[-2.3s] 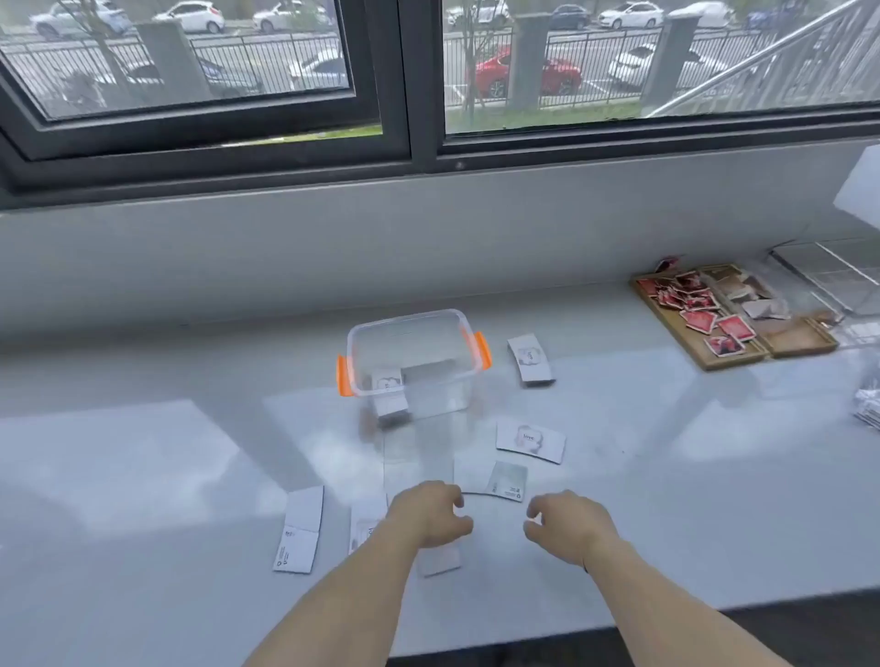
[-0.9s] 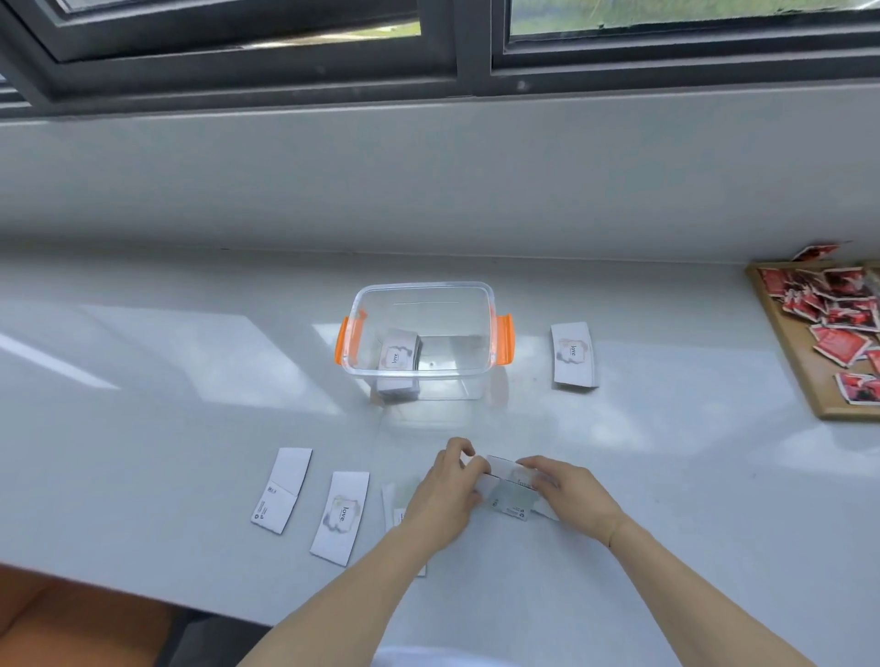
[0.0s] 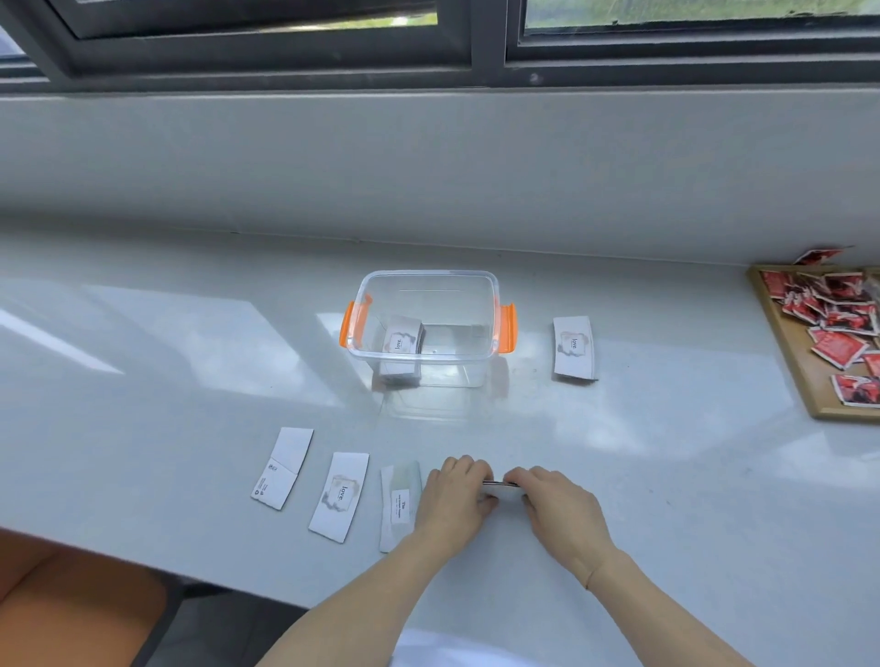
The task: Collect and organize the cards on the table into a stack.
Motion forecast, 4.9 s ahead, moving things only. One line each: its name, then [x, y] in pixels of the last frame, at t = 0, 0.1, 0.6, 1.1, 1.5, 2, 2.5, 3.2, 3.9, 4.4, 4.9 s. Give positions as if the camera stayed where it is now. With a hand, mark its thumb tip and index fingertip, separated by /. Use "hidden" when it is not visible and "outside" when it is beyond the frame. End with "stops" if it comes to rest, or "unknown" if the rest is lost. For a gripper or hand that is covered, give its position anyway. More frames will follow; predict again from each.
stack of white cards: [500, 488] [501, 494] [493, 501] [496, 500] [496, 499] [503, 499] [493, 501] [493, 506] [498, 499] [503, 508] [491, 500]
pale green and white card: [399, 505] [399, 505] [399, 505] [407, 517] [465, 473] hidden hidden hidden hidden hidden hidden
white card with cloud logo: [340, 495] [340, 495] [340, 495] [340, 495] [340, 495] [340, 495] [340, 495] [333, 508] [494, 489] hidden hidden
left hand: [488, 492]/[487, 479] [486, 494]/[487, 484] [414, 510]/[452, 474] [397, 504]/[407, 476] [430, 468]/[448, 465] [490, 522]/[510, 492] [383, 498]/[429, 464] [330, 505]/[346, 468] [461, 499]/[500, 474] [478, 521]/[505, 498] [349, 495]/[394, 484]
right hand: [538, 498]/[509, 482] [539, 504]/[515, 490] [514, 502]/[510, 498] [511, 508]/[503, 485] [500, 513]/[505, 457] [516, 513]/[509, 484] [514, 518]/[501, 493] [506, 528]/[500, 481] [502, 532]/[505, 466] [508, 517]/[501, 475] [509, 515]/[506, 495]

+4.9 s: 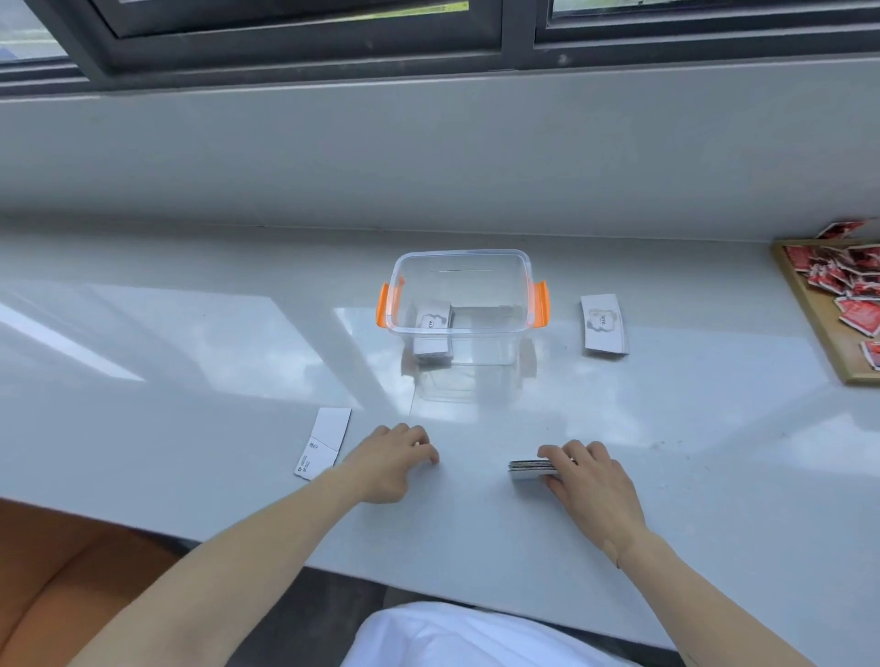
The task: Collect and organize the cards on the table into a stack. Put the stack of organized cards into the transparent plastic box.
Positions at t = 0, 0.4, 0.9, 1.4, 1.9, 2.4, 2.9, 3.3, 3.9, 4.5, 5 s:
stack of white cards: [533, 468] [536, 469] [536, 467] [534, 472] [534, 461] [547, 465] [555, 443] [556, 444] [556, 440] [588, 420] [605, 346]
white card with small print: [323, 443] [313, 452] [351, 429] [519, 445] hidden hidden hidden hidden hidden hidden hidden
left hand: [393, 468]/[435, 458] [303, 432]/[356, 426] [351, 418]/[351, 412] [489, 439]/[510, 435] [516, 480]/[541, 458] [530, 481]/[541, 462] [546, 455]/[545, 438] [538, 449]/[542, 433] [529, 442]/[537, 428] [575, 422]/[559, 397] [589, 353]/[585, 335]
right hand: [551, 483]/[547, 463] [552, 477]/[546, 453] [540, 478]/[545, 443] [543, 486]/[549, 436] [550, 472]/[547, 451] [558, 480]/[547, 457] [565, 453]/[558, 436] [563, 449]/[557, 431] [562, 459]/[560, 428] [595, 416]/[597, 408] [610, 341]/[613, 337]

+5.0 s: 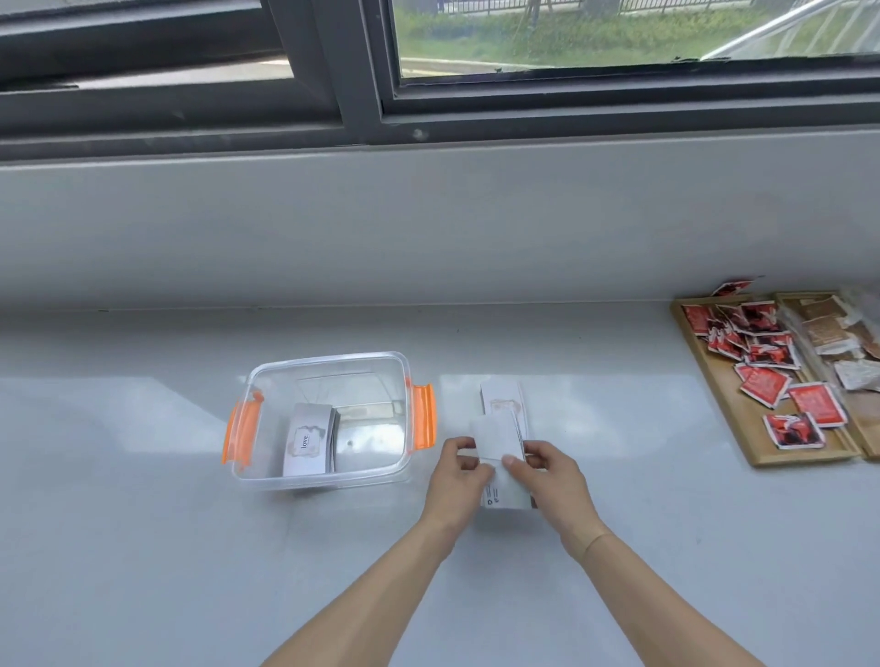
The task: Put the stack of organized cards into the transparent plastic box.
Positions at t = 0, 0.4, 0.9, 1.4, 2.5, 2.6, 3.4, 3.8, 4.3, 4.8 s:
stack of white cards: [502, 461] [498, 407] [501, 412] [505, 467] [323, 645] [330, 642] [331, 631] [335, 626] [344, 630] [374, 633]
left hand: [486, 470]/[481, 447] [499, 412]/[484, 400] [498, 416]/[477, 399] [503, 470]/[482, 460] [312, 663]/[324, 615] [316, 657]/[329, 610] [224, 618]/[237, 571] [266, 581]/[295, 561] [322, 665]/[352, 593] [330, 652]/[357, 594]
right hand: [506, 457]/[511, 449] [505, 408]/[510, 407] [506, 417]/[535, 406] [495, 475]/[520, 457] [340, 662]/[321, 626] [342, 661]/[327, 621] outside/[352, 634] outside/[353, 635] outside/[350, 627] outside/[474, 593]

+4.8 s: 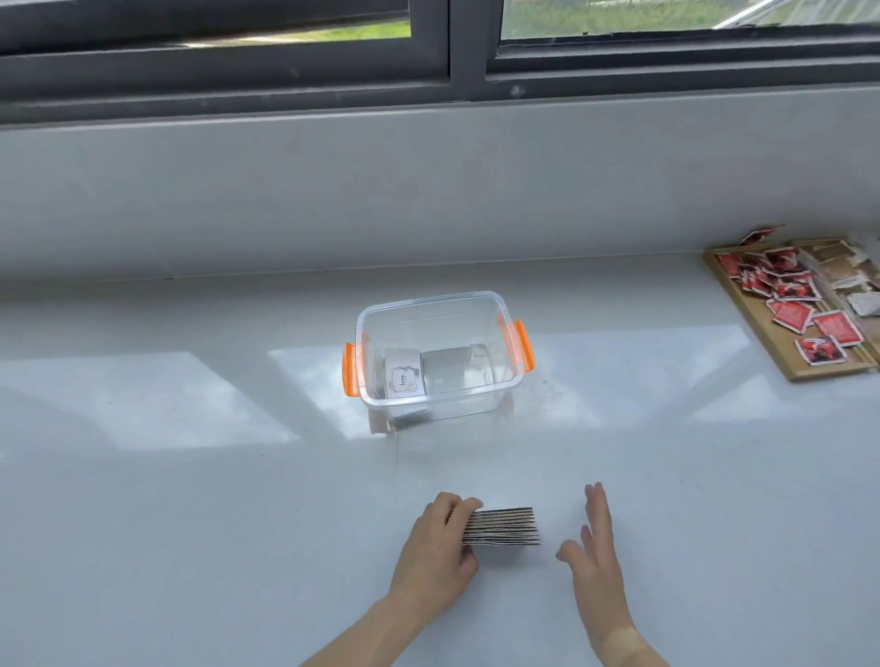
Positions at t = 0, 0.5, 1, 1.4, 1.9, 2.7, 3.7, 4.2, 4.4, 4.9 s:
stack of white cards: [499, 527] [496, 528] [467, 529] [492, 514] [482, 512] [489, 511] [472, 413] [449, 359] [459, 364] [474, 369]
left hand: [463, 545]/[477, 498] [463, 550]/[475, 505] [459, 541]/[458, 514] [473, 531]/[497, 489] [484, 529]/[458, 461] [480, 557]/[473, 477] [465, 406]/[455, 389] [446, 343]/[436, 350] [460, 354]/[447, 360] [469, 358]/[464, 370]
right hand: [563, 554]/[589, 483] [508, 568]/[524, 490] [488, 542]/[472, 515] [480, 535]/[481, 502] [473, 528]/[477, 500] [479, 532]/[485, 499] [492, 387]/[493, 359] [475, 321]/[478, 288] stops

